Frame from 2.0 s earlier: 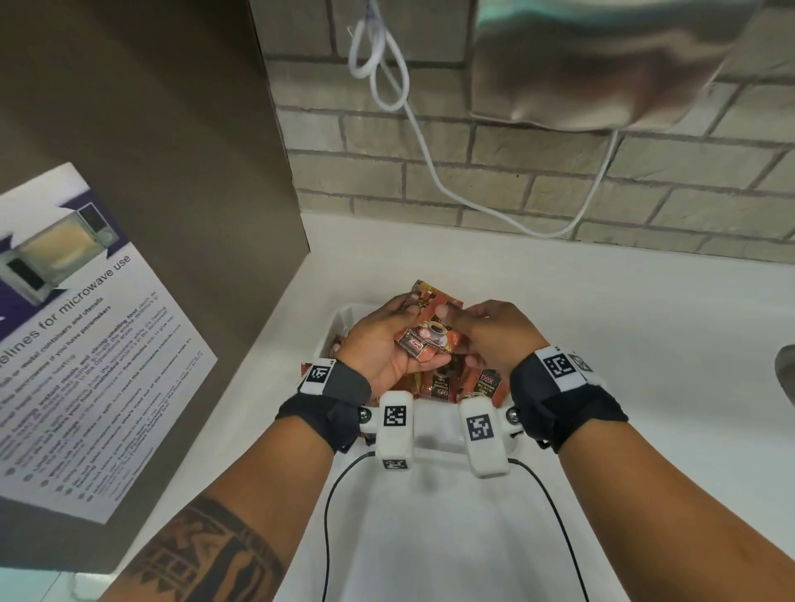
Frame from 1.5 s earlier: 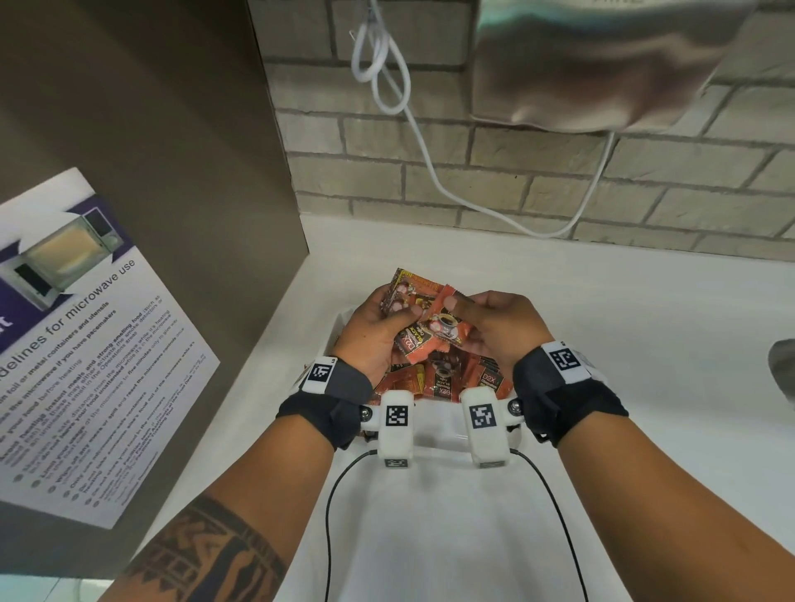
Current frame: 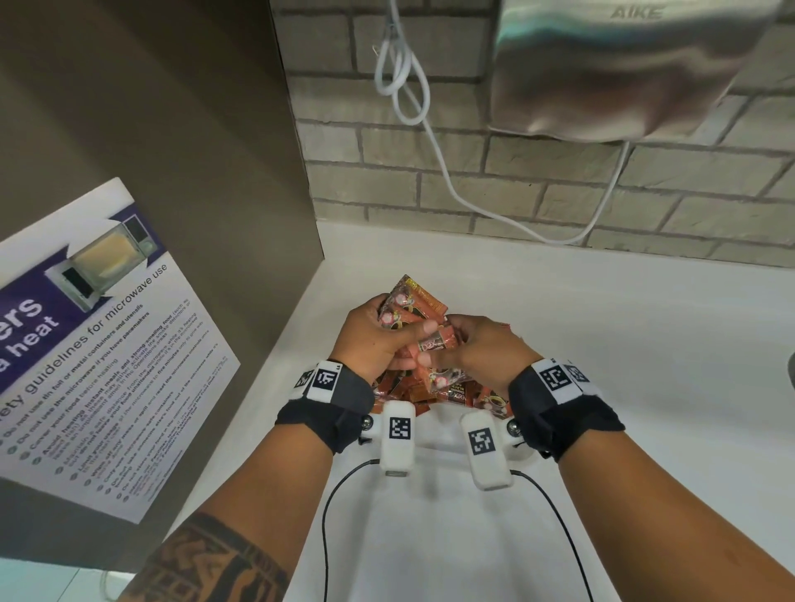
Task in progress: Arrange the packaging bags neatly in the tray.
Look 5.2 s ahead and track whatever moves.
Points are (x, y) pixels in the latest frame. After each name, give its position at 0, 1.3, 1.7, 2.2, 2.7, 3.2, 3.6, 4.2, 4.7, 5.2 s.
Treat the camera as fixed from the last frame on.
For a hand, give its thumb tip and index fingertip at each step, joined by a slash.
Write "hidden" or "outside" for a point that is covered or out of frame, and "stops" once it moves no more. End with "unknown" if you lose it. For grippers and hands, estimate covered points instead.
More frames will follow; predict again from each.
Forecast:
bunch of orange coffee sachets: (419, 320) (439, 319) (410, 304) (440, 311) (430, 303) (453, 305) (448, 325) (453, 319) (475, 323) (459, 347)
left hand: (434, 324)/(421, 310) (429, 303)/(435, 303) (410, 307)/(414, 296) (446, 331)/(440, 311) (420, 302)/(428, 299) (429, 312)/(437, 306) (410, 327)/(437, 304) (426, 318)/(421, 295) (465, 347)/(447, 319) (451, 373)/(485, 308)
right hand: (416, 356)/(423, 335) (434, 340)/(445, 313) (467, 321)/(461, 300) (446, 304)/(461, 298) (434, 321)/(445, 321) (471, 307)/(480, 285) (453, 321)/(460, 301) (447, 315)/(454, 298) (459, 327)/(462, 291) (439, 334)/(440, 334)

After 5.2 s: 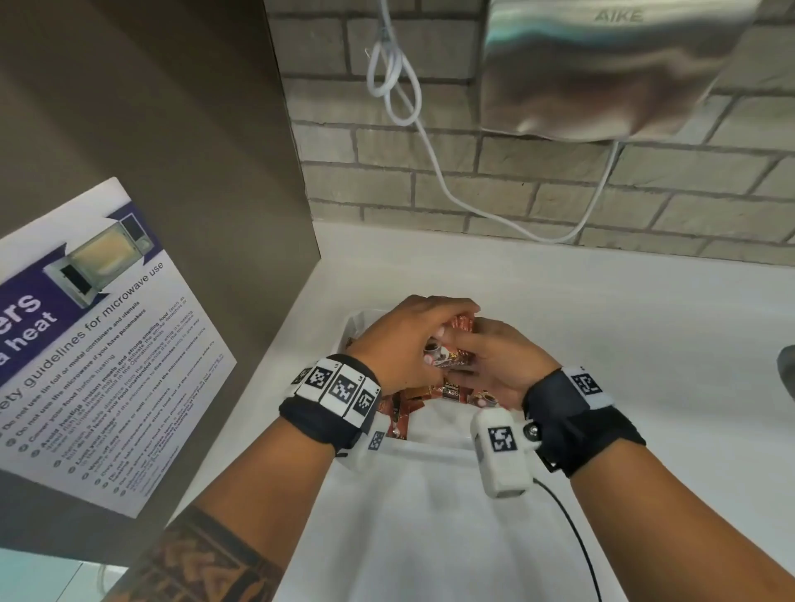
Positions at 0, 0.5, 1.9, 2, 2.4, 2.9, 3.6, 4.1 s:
orange coffee sachet: hidden hidden hidden hidden hidden (472, 376) (492, 388) hidden
left hand: (444, 369)/(477, 304) (467, 327)/(476, 294) (484, 433)/(488, 422) (486, 425)/(488, 415) (484, 424)/(487, 417) (490, 406)/(487, 394) (457, 400)/(438, 400) (495, 431)/(483, 426)
right hand: (431, 329)/(433, 331) (451, 338)/(446, 330) (509, 388)/(507, 384) (511, 384)/(508, 378) (508, 389)/(509, 379) (494, 372)/(502, 368) (516, 370)/(506, 376) (517, 387)/(508, 386)

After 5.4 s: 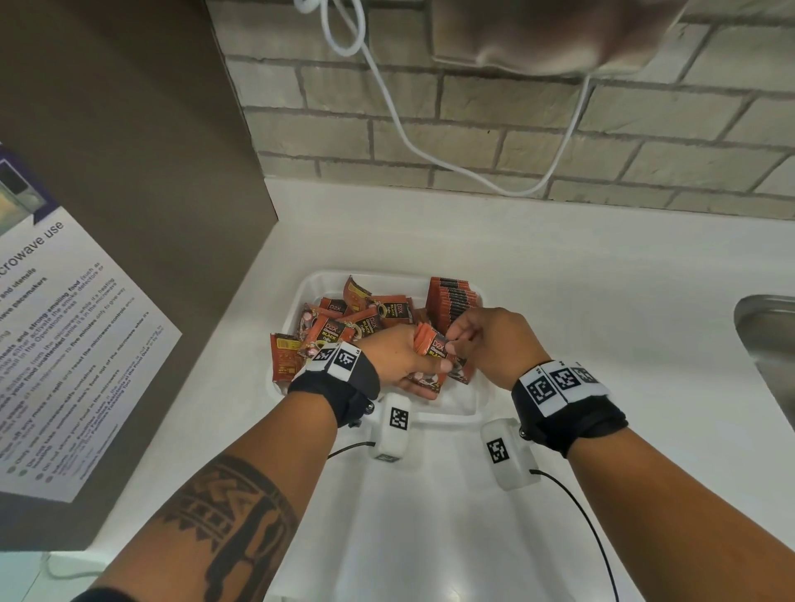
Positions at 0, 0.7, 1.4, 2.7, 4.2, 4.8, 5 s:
orange coffee sachet: hidden hidden hidden hidden (413, 354) (446, 321) (456, 355)
left hand: (453, 368)/(453, 359) (442, 366)/(434, 373) (393, 365)/(420, 346) (409, 388)/(430, 377) (396, 362)/(407, 352) (431, 316)/(430, 329) (403, 361)/(406, 365)
right hand: (450, 344)/(450, 338) (472, 347)/(461, 351) (480, 350)/(467, 357) (470, 355)/(457, 351) (452, 369)/(451, 380) (463, 315)/(470, 312) (473, 341)/(471, 344)

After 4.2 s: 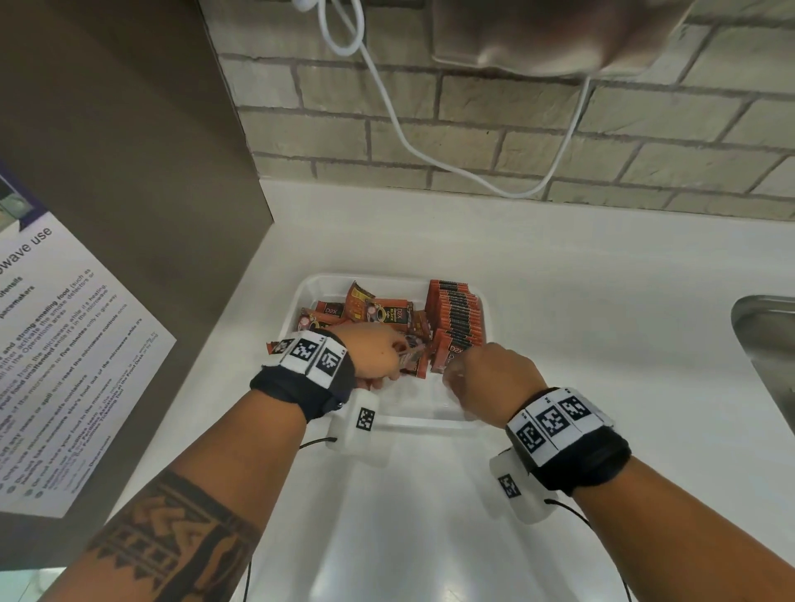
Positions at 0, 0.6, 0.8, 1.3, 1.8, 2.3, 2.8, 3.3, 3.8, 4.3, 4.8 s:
orange coffee sachet: (414, 359) (448, 326) (457, 360) hidden hidden hidden hidden hidden hidden hidden hidden
orange coffee sachet: hidden hidden hidden hidden (443, 360) (443, 341) hidden hidden hidden hidden hidden
orange coffee sachet: hidden hidden hidden hidden hidden hidden hidden hidden (439, 383) (437, 336) (455, 377)
left hand: (396, 367)/(407, 357) (432, 321)/(431, 333) (404, 366)/(406, 370) (444, 393)/(434, 399) (437, 396)/(435, 402) (449, 367)/(444, 367) (454, 406)/(449, 399) (453, 405)/(449, 395) (427, 402)/(445, 400) (446, 361)/(443, 352) (436, 384)/(407, 393)
right hand: (453, 373)/(452, 385) (465, 320)/(472, 316) (475, 346)/(473, 349) (469, 365)/(470, 359) (468, 360)/(473, 352) (464, 336)/(469, 334) (466, 367)/(465, 367) (470, 374)/(466, 360) (464, 357)/(468, 350) (456, 330)/(460, 331) (471, 363)/(467, 369)

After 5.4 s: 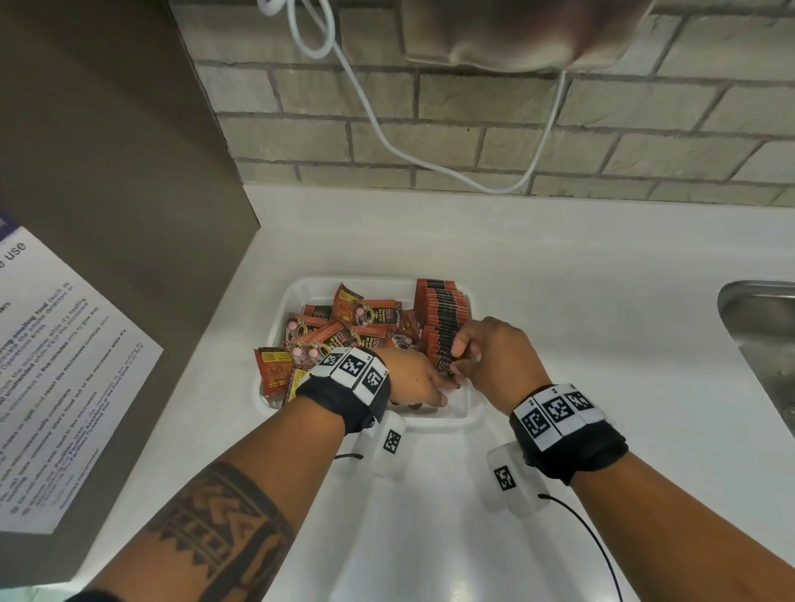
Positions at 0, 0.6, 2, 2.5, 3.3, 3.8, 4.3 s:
handful of orange coffee sachets: hidden hidden (399, 334) (390, 330) (368, 299) (356, 256) (353, 262)
left hand: (447, 399)/(446, 394) (433, 391)/(427, 396) (392, 362)/(393, 311) (383, 341)/(386, 316) (362, 298)/(358, 292) (350, 254)/(349, 250) (354, 263)/(361, 263)
right hand: (457, 367)/(457, 357) (450, 369)/(451, 366) (413, 392)/(419, 377) (420, 394)/(423, 396) (423, 396)/(416, 408) (426, 394)/(419, 405) (395, 351)/(396, 335)

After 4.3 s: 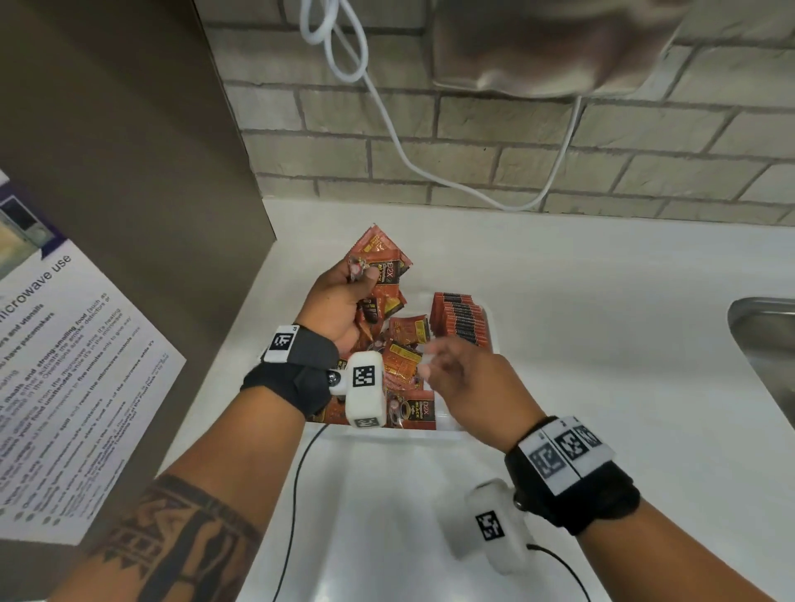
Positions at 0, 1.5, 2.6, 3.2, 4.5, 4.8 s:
handful of orange coffee sachets: (378, 276) (363, 272) (364, 287) (375, 300) (369, 296) (359, 290)
small stack of orange coffee sachets: hidden (425, 300) (438, 310) (452, 281) (421, 291) (401, 279)
left hand: (378, 277)/(386, 277) (364, 271)/(368, 263) (368, 281)/(367, 271) (402, 321)/(396, 294) (361, 281)/(368, 281) (356, 275)/(363, 272)
right hand: (421, 364)/(420, 348) (413, 298)/(415, 282) (427, 310)/(421, 276) (407, 282)/(437, 258) (411, 294)/(391, 284) (382, 281)/(398, 259)

